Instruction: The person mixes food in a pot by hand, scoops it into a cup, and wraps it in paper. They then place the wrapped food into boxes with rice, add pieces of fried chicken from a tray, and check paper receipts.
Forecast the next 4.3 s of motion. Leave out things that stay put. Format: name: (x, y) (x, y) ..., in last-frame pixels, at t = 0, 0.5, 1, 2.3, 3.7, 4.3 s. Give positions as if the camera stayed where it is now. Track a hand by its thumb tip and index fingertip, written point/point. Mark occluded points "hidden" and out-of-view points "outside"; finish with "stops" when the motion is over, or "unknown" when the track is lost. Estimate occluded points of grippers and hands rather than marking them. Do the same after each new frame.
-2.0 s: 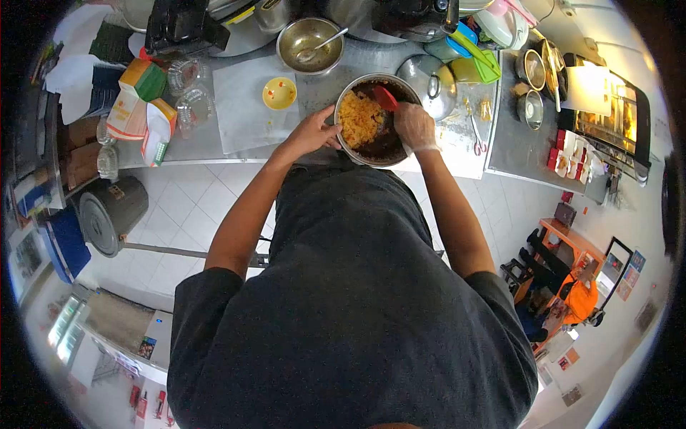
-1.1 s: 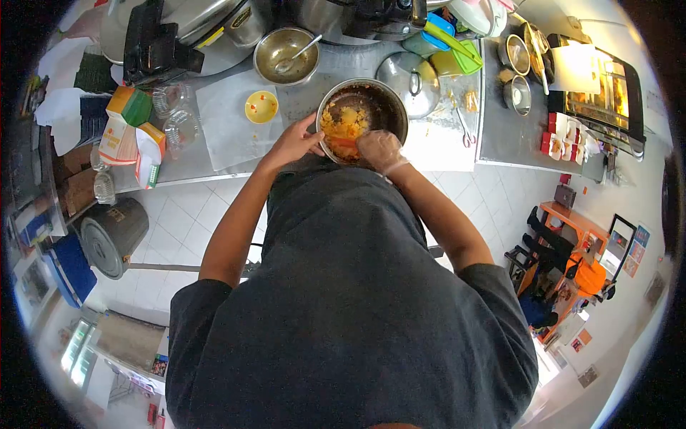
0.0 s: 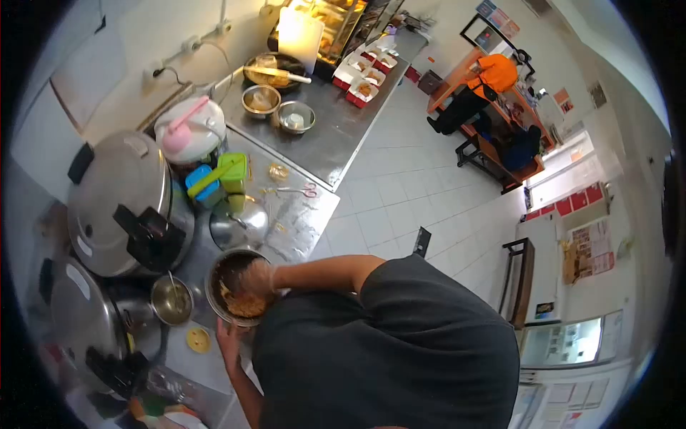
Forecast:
red plastic rice paddle: hidden hidden hidden (228, 272) (253, 270) (222, 297)
right hand: (253, 290)/(251, 285) (252, 283)/(251, 275) (255, 306)/(252, 299) (248, 275)/(251, 272) (252, 263)/(256, 261) (237, 294)/(237, 291)

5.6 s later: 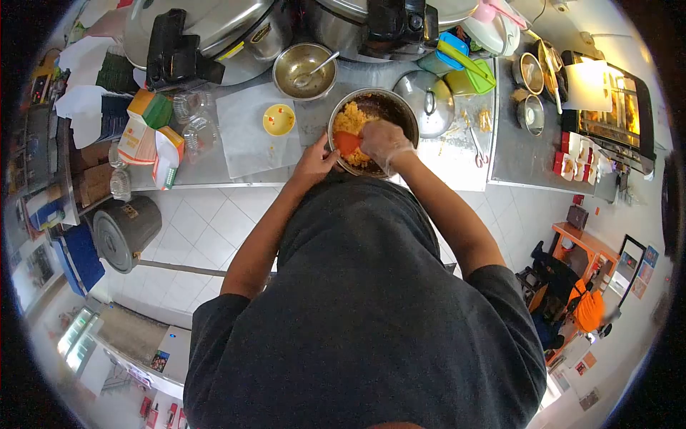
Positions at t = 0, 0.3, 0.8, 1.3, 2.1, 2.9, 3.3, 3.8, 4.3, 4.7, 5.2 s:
red plastic rice paddle: (348, 142) (378, 112) (360, 146) (369, 117) (358, 116) (364, 135) (358, 139) (352, 143) (352, 134) (348, 133) (354, 125)
right hand: (368, 139)/(370, 139) (395, 123)/(398, 124) (364, 153)/(362, 145) (384, 133)/(385, 132) (376, 127)/(379, 128) (384, 145)/(389, 146) (383, 129)/(392, 127) (374, 146)/(376, 146) (369, 135)/(374, 137) (363, 133)/(369, 135) (373, 134)/(376, 135)

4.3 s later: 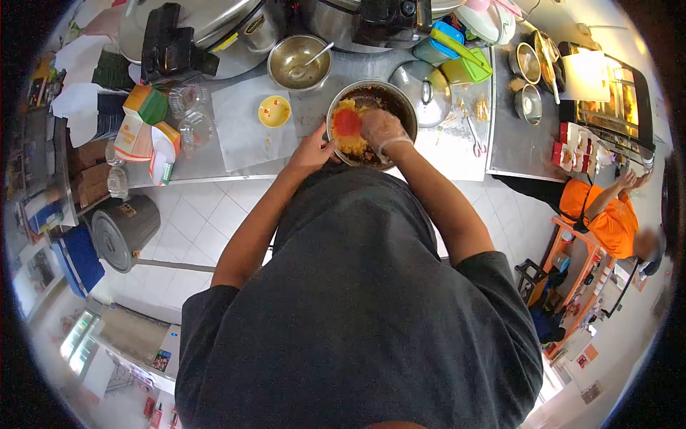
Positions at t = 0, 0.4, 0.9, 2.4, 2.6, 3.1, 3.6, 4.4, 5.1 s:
red plastic rice paddle: (348, 123) (344, 122) (350, 114) (351, 122) (349, 139) (346, 126) (363, 113) (363, 110) (385, 107)
metal mixing pot: (372, 125) (369, 128) (366, 131) (377, 132) (379, 133) (383, 136) (378, 133) (376, 131) (362, 125)
left hand: (337, 142)/(331, 118) (334, 140)/(328, 113) (335, 143)/(328, 115) (334, 142)/(331, 115) (335, 141)/(330, 115) (335, 142)/(331, 115) (336, 141)/(332, 115) (335, 141)/(335, 124) (285, 124)/(255, 96)
right hand: (365, 124)/(370, 127) (359, 122)/(365, 124) (369, 123)/(373, 124) (373, 131)/(376, 129) (369, 139)/(373, 141) (361, 124)/(364, 126) (382, 118)/(384, 120) (377, 128)/(379, 130) (396, 115)/(400, 119)

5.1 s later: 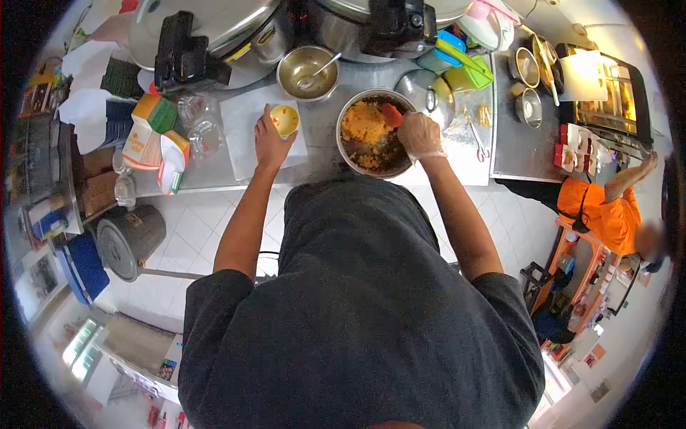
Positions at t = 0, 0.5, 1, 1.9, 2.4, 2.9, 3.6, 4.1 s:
red plastic rice paddle: (392, 116) (384, 131) (377, 146) (363, 135) (356, 111) (366, 155) (354, 118) (361, 118)
small yellow cup: (283, 120) (291, 135) (323, 128) (350, 143) (317, 143) (323, 139) (352, 118) (351, 121)
molded orange rice portion: hidden hidden hidden (343, 144) (315, 143) (322, 140) (347, 118) (345, 121)
left hand: (295, 133)/(265, 105) (307, 149)/(275, 123) (333, 145)/(310, 107) (360, 163)/(347, 121) (331, 160)/(307, 126) (339, 157)/(313, 122) (371, 140)/(349, 101) (364, 142)/(342, 100)
right hand: (403, 124)/(407, 127) (372, 154)/(375, 151) (385, 148)/(385, 141) (393, 138)/(394, 132) (372, 121)/(376, 123) (379, 155)/(380, 150) (395, 144)/(387, 115) (395, 131)/(392, 126)

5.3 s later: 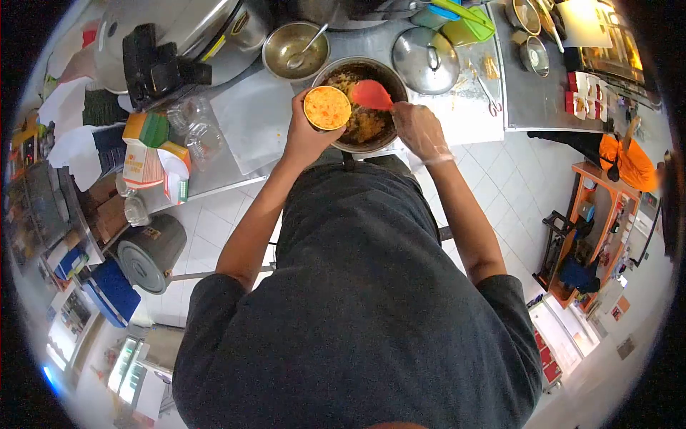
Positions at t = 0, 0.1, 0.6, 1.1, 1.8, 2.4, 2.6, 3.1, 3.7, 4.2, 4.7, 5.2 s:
red plastic rice paddle: (374, 97) (369, 109) (374, 114) stops
small yellow cup: (327, 108) (326, 112) (346, 129) (266, 115) (260, 126) (252, 126) (280, 114) (331, 100) stops
white wrapping paper: (252, 123) (252, 123) (252, 123) (252, 123) (252, 123) (252, 123) (252, 123) (260, 127) (279, 138) (277, 137) (278, 138) (266, 135)
molded orange rice portion: (327, 108) (324, 112) (338, 131) hidden hidden hidden (247, 134) (247, 134) (266, 154) (267, 148) (265, 145) (260, 145)
left hand: (344, 127)/(313, 91) (344, 132)/(313, 92) (290, 168)/(260, 128) (261, 173)/(253, 153) (243, 172)/(245, 166) (242, 168)/(243, 163) (240, 162)/(239, 157) (245, 149)/(240, 147) (250, 176)/(251, 167) (237, 161)/(235, 154) (277, 173)/(275, 152) (285, 162)/(282, 143)
right hand: (395, 116)/(402, 111) (379, 107)/(392, 92) (351, 106)/(318, 115) (253, 113)/(256, 107) (253, 144)/(249, 117) (246, 143)/(245, 113) (266, 130)/(272, 95) (280, 156)/(279, 138) (301, 157)/(297, 149) (309, 135)/(314, 132) (327, 138)/(315, 168) (291, 140)/(295, 131)

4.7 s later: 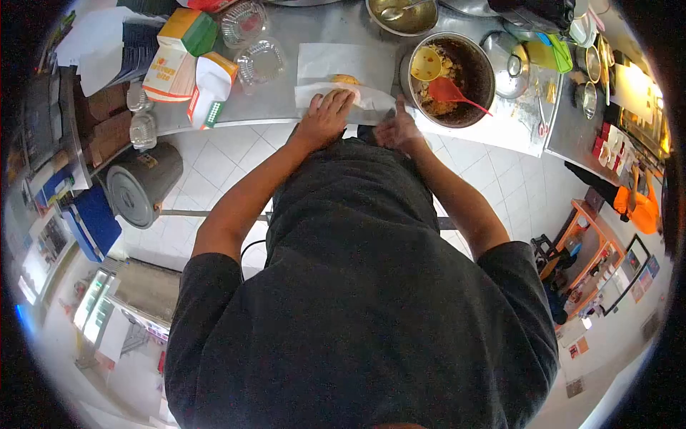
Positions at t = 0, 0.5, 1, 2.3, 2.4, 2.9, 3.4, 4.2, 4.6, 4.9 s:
white wrapping paper: (344, 84) (333, 76) (327, 79) (343, 92) (344, 96) (343, 99) (344, 96) (365, 140) (451, 165) (522, 222)
molded orange rice portion: (344, 85) (341, 83) (334, 82) (344, 93) (346, 97) (345, 99) (345, 97) (368, 142) (490, 200) (556, 259)
left hand: (343, 119)/(351, 96) (355, 111)/(359, 90) (351, 116)/(354, 96) (327, 91)/(323, 78) (325, 99)/(322, 85) (313, 107)/(326, 97) (325, 93)/(330, 79) (347, 122)/(349, 119) (482, 173)/(471, 165) (551, 232)/(543, 226)
right hand: (400, 100)/(377, 126) (370, 90)/(374, 82) (357, 86)/(354, 76) (367, 96)/(367, 85) (366, 103)/(365, 90) (368, 107)/(366, 96) (360, 93)/(361, 83) (380, 148)/(400, 149) (483, 195)/(491, 202) (546, 248)/(554, 251)

